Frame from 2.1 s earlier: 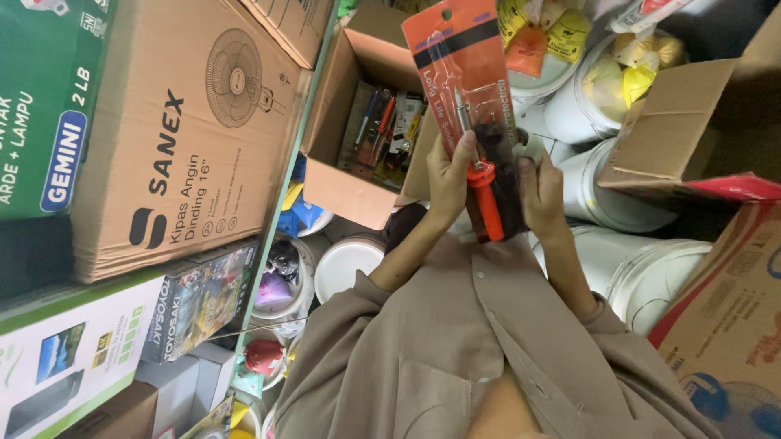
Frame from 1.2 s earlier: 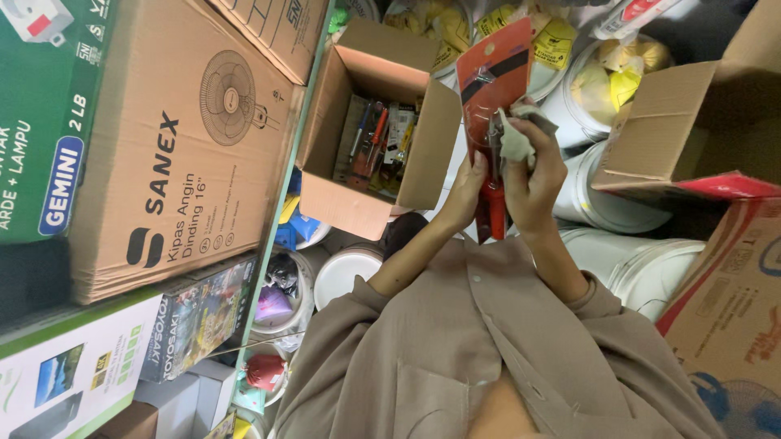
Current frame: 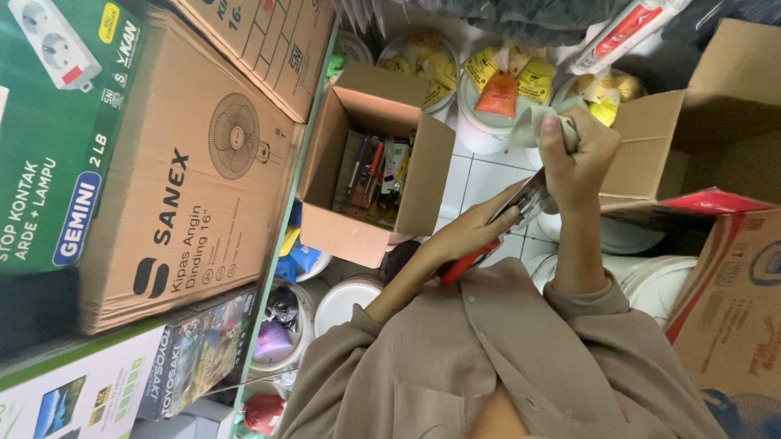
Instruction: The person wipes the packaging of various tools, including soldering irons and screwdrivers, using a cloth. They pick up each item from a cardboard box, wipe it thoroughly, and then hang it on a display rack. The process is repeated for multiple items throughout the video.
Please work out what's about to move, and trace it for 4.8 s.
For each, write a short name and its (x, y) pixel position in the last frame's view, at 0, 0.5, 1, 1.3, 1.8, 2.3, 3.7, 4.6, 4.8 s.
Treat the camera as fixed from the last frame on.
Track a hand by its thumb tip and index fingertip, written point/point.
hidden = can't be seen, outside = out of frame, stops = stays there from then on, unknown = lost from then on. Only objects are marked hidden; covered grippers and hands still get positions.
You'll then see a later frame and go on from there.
orange soldering iron package: (512, 207) (520, 151) (493, 158) (472, 126) (416, 129) (418, 141) (446, 142) (464, 133) (466, 136)
pale green cloth: (543, 124) (615, 139) (613, 129) (502, 150) (548, 161) (495, 161) (548, 203) (516, 177) (566, 188)
left hand: (522, 210)/(532, 176) (511, 199)/(507, 139) (495, 200)/(485, 142) (473, 196)/(462, 137) (429, 166)/(447, 142) (436, 194)/(444, 156) (423, 144)/(431, 123) (486, 169)/(461, 139) (481, 168)/(466, 142)
right hand: (548, 115)/(552, 138) (644, 156)/(634, 110) (659, 128)/(631, 101) (489, 187)/(507, 135) (581, 151)/(559, 127) (499, 173)/(493, 155) (552, 228)/(557, 208) (513, 190)/(521, 169) (609, 173)/(611, 153)

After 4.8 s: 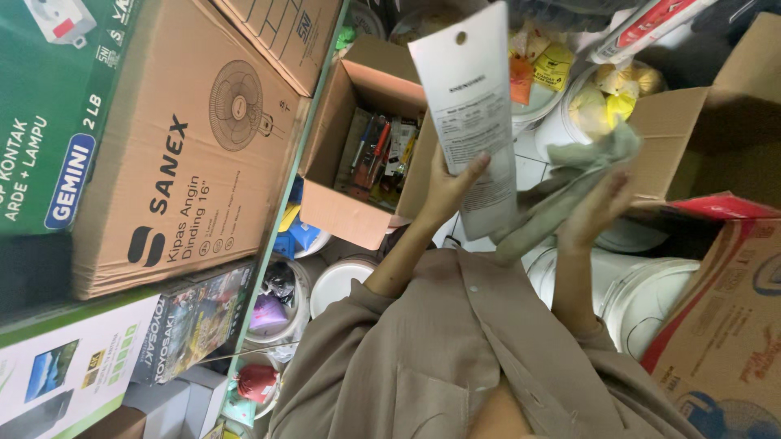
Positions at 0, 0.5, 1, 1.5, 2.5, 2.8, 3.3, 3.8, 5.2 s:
orange soldering iron package: (473, 124) (541, 180) (555, 200) (528, 184) (566, 200) (531, 169) (551, 125) (658, 69) outside
pale green cloth: (574, 183) (622, 115) (608, 149) (687, 171) (680, 172) (596, 187) (603, 142) outside outside
left hand: (487, 159)/(473, 131) (535, 215)/(531, 168) (527, 237)/(531, 199) (519, 217)/(517, 174) (515, 243)/(507, 204) (494, 219)/(473, 187) (525, 182)/(500, 154) (613, 141)/(585, 115) outside
right hand: (619, 169)/(622, 149) (618, 133)/(634, 103) (643, 141)/(621, 164) (718, 217)/(754, 166) (711, 192)/(703, 159) (644, 195)/(630, 158) (639, 132)/(614, 133) (751, 4)/outside outside

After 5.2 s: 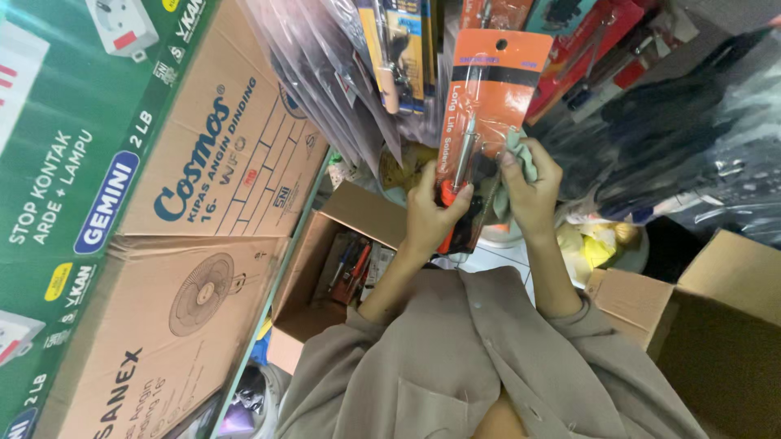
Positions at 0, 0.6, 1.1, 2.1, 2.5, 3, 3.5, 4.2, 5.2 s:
orange soldering iron package: (486, 134) (485, 108) (504, 52) (483, 84) (483, 84) hidden hidden hidden hidden
pale green cloth: (515, 165) (510, 147) (520, 98) (547, 168) (545, 308) outside outside (385, 389) (385, 364)
left hand: (470, 187)/(456, 165) (464, 164)/(451, 144) (485, 110)/(464, 82) (470, 162)/(449, 135) (499, 282)/(502, 263) outside outside (369, 347)/(367, 336) (369, 305)/(371, 303)
right hand: (505, 152)/(504, 155) (500, 135)/(502, 135) (517, 78)/(516, 79) (554, 159)/(564, 149) (555, 298)/(560, 287) outside outside (396, 378)/(398, 368) (402, 360)/(403, 356)

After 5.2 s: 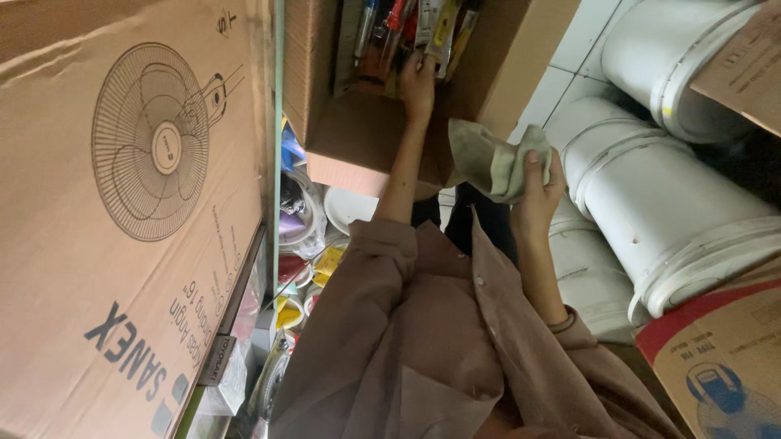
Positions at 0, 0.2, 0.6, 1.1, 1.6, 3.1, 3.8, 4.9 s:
pale green cloth: (498, 161) (524, 172) (615, 298) (690, 364) outside (655, 402) outside hidden
yellow tester screwdriver package: (444, 30) (469, 35) (580, 297) (677, 399) outside (658, 436) outside hidden
left hand: (431, 51)/(431, 48) (418, 75)/(427, 58) (488, 305)/(479, 304) outside/(572, 434) outside outside outside unknown
right hand: (534, 153)/(530, 142) (589, 177)/(567, 141) (660, 336)/(713, 282) outside outside/(683, 401) (674, 433)/(648, 378) outside unknown

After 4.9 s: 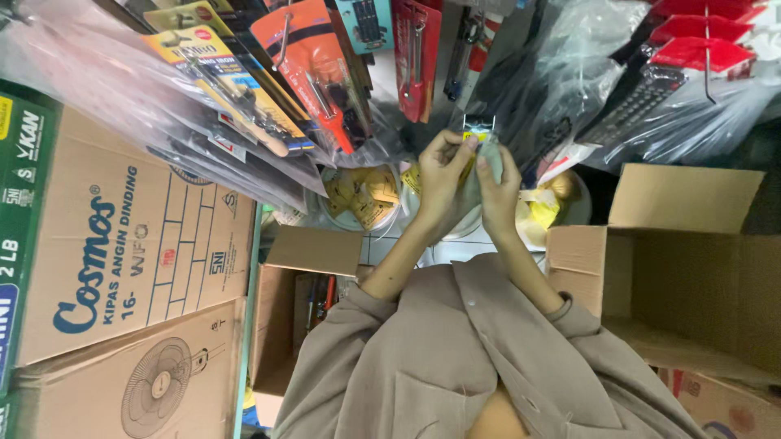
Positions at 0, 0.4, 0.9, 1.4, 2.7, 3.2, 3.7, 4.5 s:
pale green cloth: (491, 159) (480, 94) (473, 93) (483, 83) (486, 76) (480, 101) (474, 127) (518, 421)
yellow tester screwdriver package: (473, 140) (467, 64) (463, 66) (462, 64) (461, 62) (463, 56) (465, 50) hidden
left hand: (472, 143)/(468, 149) (463, 69)/(463, 70) (458, 67)/(459, 74) (460, 64)/(457, 69) (456, 56)/(456, 54) (463, 37)/(458, 29) (453, 64)/(450, 51) (478, 435)/(485, 420)
right hand: (481, 160)/(483, 149) (471, 91)/(473, 87) (465, 89)/(468, 86) (477, 68)/(477, 70) (474, 57)/(475, 49) (477, 38)/(485, 22) (475, 135)/(491, 109) (523, 424)/(523, 399)

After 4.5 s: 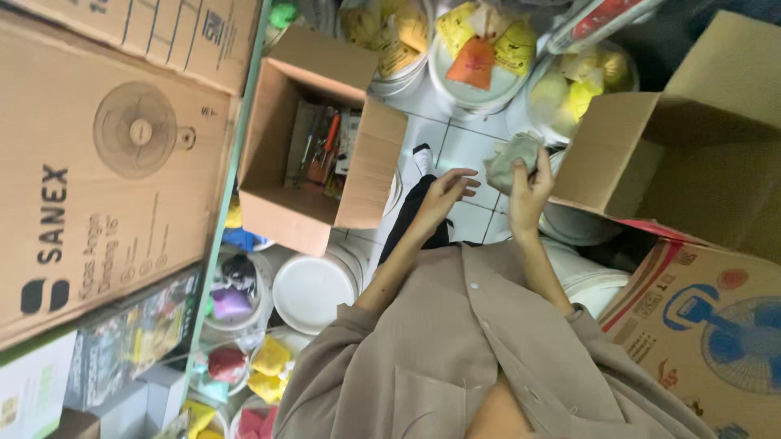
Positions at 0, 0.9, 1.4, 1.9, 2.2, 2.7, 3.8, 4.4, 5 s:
pale green cloth: (512, 161) (365, 168) (370, 171) (371, 169) (411, 151) (413, 232) (505, 223) (535, 249) (539, 278)
blue and silver desoldering pump package: (305, 146) (305, 146) (312, 141) (312, 123) (295, 117) (403, 197) (418, 212) (428, 226) (413, 269)
left hand: (464, 181)/(474, 175) (326, 129)/(319, 120) (309, 138)/(314, 146) (290, 140)/(298, 140) (253, 141)/(257, 132) (400, 193)/(406, 181) (377, 179)/(399, 159) (361, 207)/(386, 176) (344, 246)/(396, 197)
right hand: (517, 162)/(526, 141) (378, 159)/(380, 144) (378, 170)/(380, 160) (386, 163)/(388, 151) (430, 150)/(450, 129) (408, 243)/(445, 192) (552, 205)/(530, 192) (552, 258)/(543, 232) (524, 312)/(550, 269)

